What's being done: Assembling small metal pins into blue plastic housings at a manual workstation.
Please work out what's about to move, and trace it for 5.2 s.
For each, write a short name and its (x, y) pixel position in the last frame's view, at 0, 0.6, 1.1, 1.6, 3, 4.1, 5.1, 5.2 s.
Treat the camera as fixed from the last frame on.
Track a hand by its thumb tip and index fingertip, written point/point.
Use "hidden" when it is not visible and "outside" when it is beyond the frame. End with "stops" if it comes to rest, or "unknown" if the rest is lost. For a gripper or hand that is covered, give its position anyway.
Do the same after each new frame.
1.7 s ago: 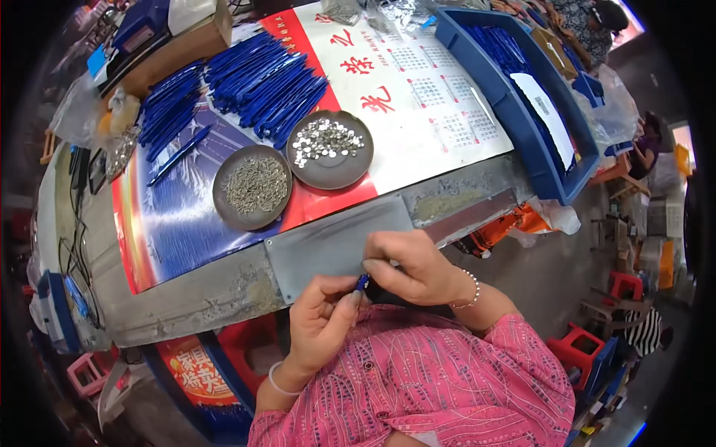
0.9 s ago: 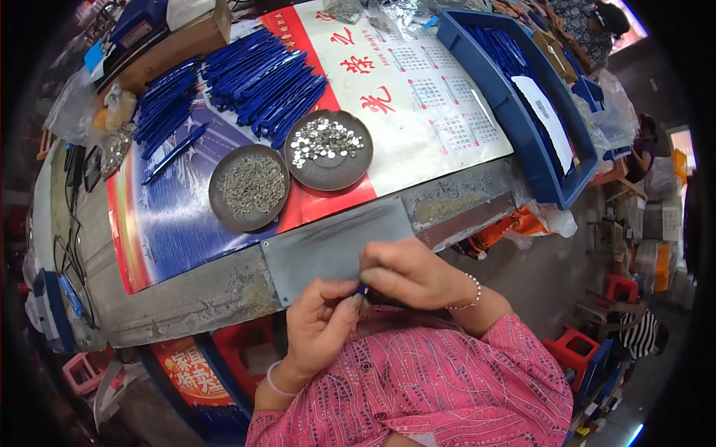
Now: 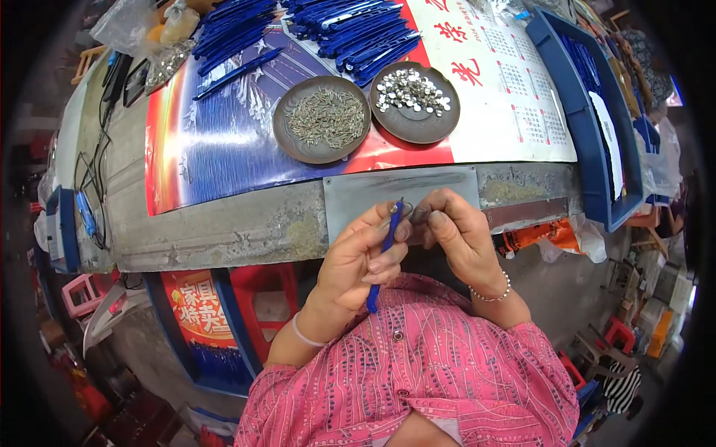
blue plastic housing: (385, 253) (375, 251) (405, 232) (397, 242) (409, 241) (404, 243) (390, 253) (390, 246)
left hand: (380, 221)/(402, 205) (373, 219)/(396, 202) (395, 257)/(397, 232) (388, 262)/(388, 240) (397, 261)/(397, 247) (395, 259)/(391, 241) (385, 269)/(378, 258) (386, 268)/(378, 252)
right hand: (432, 215)/(421, 220) (425, 217)/(418, 221) (399, 237)/(415, 228) (396, 249)/(411, 244) (401, 242)/(410, 232) (400, 239)/(407, 235) (405, 230)/(396, 239) (399, 233)/(394, 239)

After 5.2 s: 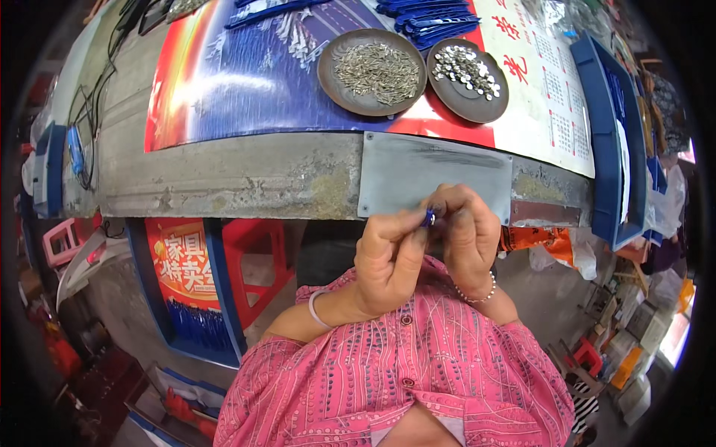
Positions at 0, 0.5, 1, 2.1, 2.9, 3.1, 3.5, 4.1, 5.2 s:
blue plastic housing: (430, 218) (427, 218) (412, 234) hidden hidden hidden hidden hidden hidden
blue plastic housing: hidden hidden hidden hidden (279, 14) (275, 9) (280, 142) (354, 231) (366, 218)
left hand: (419, 241)/(417, 222) (414, 240)/(414, 224) (389, 246)/(390, 227) (161, 310)/(158, 303) (292, 15)/(289, 6) (266, 12)/(264, 5) (270, 154)/(272, 135) (345, 247)/(351, 229) (358, 232)/(366, 215)
right hand: (444, 205)/(434, 211) (429, 222)/(432, 214) (465, 221)/(442, 202) (423, 227)/(421, 212) (477, 201)/(479, 195) (473, 197)/(476, 193) (447, 110)/(446, 92) (376, 64)/(381, 59) (387, 51)/(393, 48)

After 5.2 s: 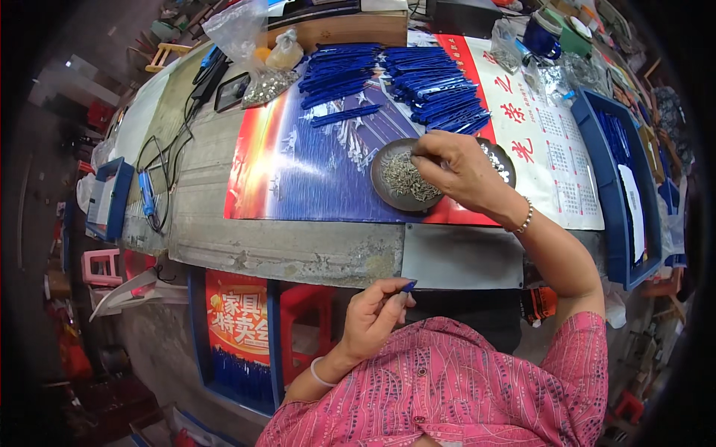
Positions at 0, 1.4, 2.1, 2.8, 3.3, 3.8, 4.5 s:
blue plastic housing: (407, 287) (414, 282) (413, 285) (412, 291) (400, 321) (418, 321) (415, 320)
left hand: (400, 297)/(407, 285) (432, 298)/(442, 283) (431, 303)/(434, 288) (429, 308)/(434, 294) (426, 340)/(434, 329) (401, 326)/(414, 315) (405, 322)/(414, 315)
right hand: (420, 160)/(425, 156) (463, 273)/(456, 264) (455, 292)/(457, 288) (453, 299)/(452, 295) (451, 335)/(455, 328) (461, 325)/(462, 307) (437, 287)/(434, 267)

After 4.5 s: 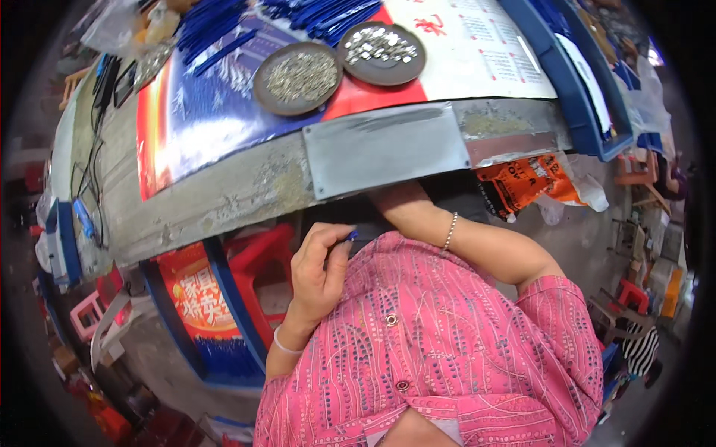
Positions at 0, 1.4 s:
blue plastic housing: (351, 236) (389, 181)
left hand: (341, 242)/(347, 230) (380, 192)/(381, 176)
right hand: (380, 197)/(369, 177) (420, 139)/(420, 141)

